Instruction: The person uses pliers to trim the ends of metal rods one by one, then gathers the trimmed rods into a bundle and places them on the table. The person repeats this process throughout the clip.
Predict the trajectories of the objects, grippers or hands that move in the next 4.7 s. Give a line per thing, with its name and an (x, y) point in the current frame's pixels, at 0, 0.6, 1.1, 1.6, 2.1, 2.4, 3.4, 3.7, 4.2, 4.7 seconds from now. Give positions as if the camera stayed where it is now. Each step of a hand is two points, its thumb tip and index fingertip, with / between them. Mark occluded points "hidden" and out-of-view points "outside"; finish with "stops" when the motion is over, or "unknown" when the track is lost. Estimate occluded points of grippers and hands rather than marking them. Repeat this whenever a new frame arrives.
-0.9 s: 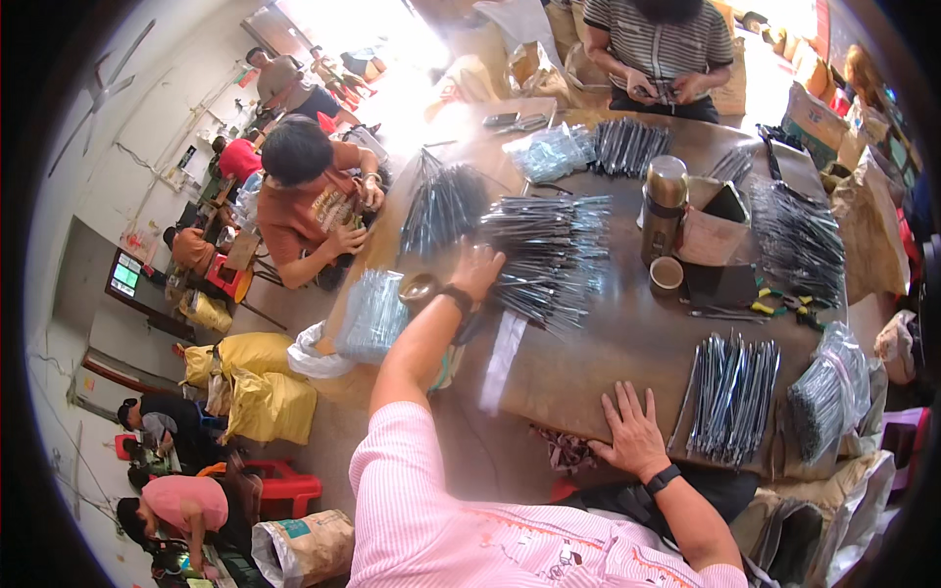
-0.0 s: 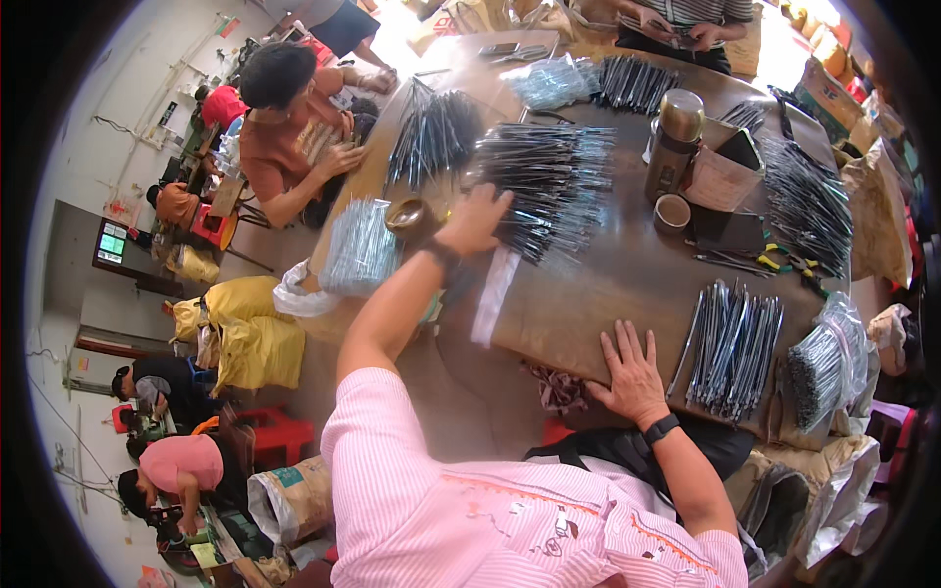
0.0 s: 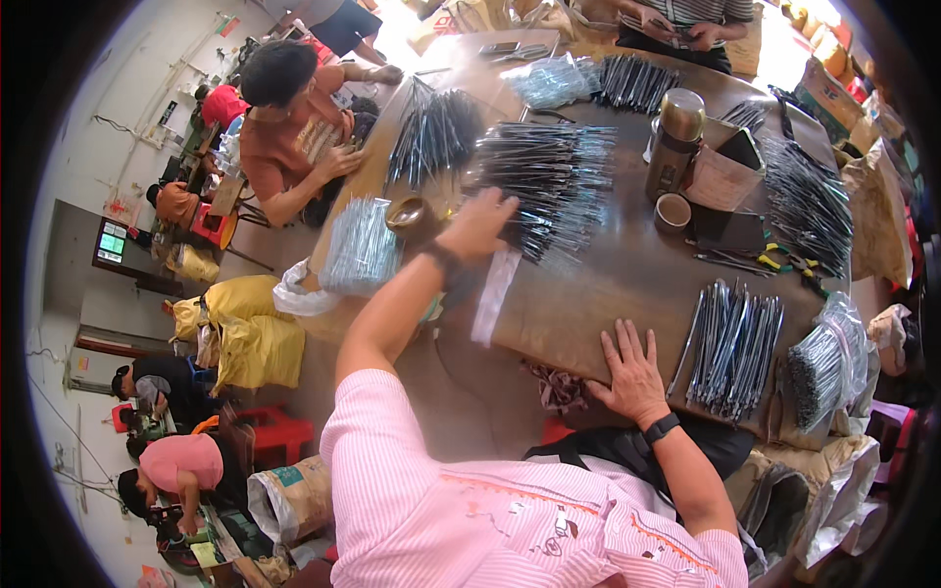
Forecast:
left hand: (502, 244)/(515, 199) (534, 252)/(535, 232) (526, 249)/(525, 229) (503, 247)/(503, 239) (503, 245)/(503, 239) (494, 226)/(494, 219) (519, 201)/(523, 194) (516, 204)/(522, 197) (544, 250)/(545, 243) (592, 364)/(597, 360)

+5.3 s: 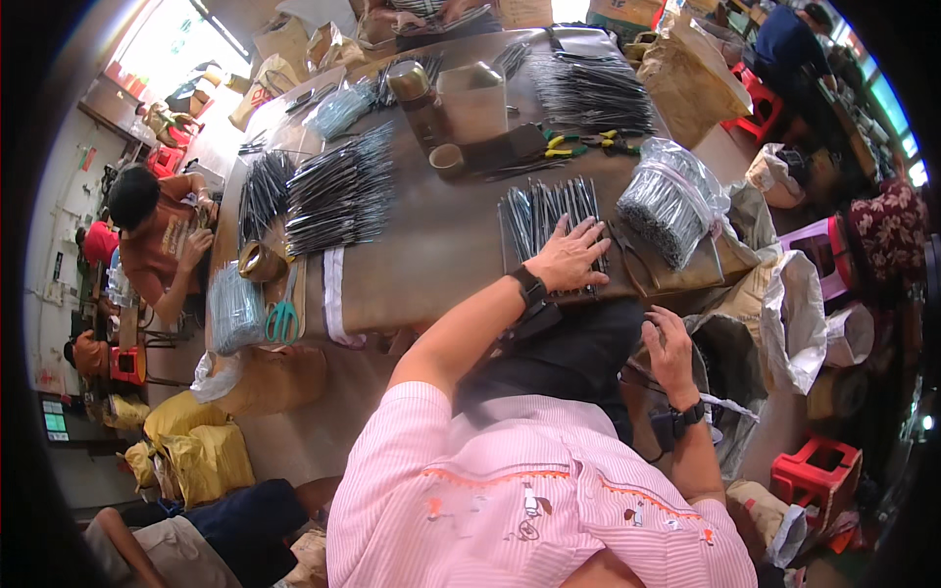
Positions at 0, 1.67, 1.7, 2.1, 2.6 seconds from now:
small dark-handled pliers: (632, 257) (628, 263) (628, 263) (700, 291) (717, 246)
thin metal rod: (503, 238) (500, 250) (497, 249) (490, 245) (483, 250)
left hand: (604, 279)/(606, 239) (494, 278)/(488, 264) (493, 277)/(487, 264) (478, 285)/(481, 275) (474, 303)/(474, 295)
right hand: (646, 326)/(649, 316) (633, 295)/(646, 264) (632, 296)/(646, 266) (702, 295)/(685, 287) (694, 252)/(699, 255)

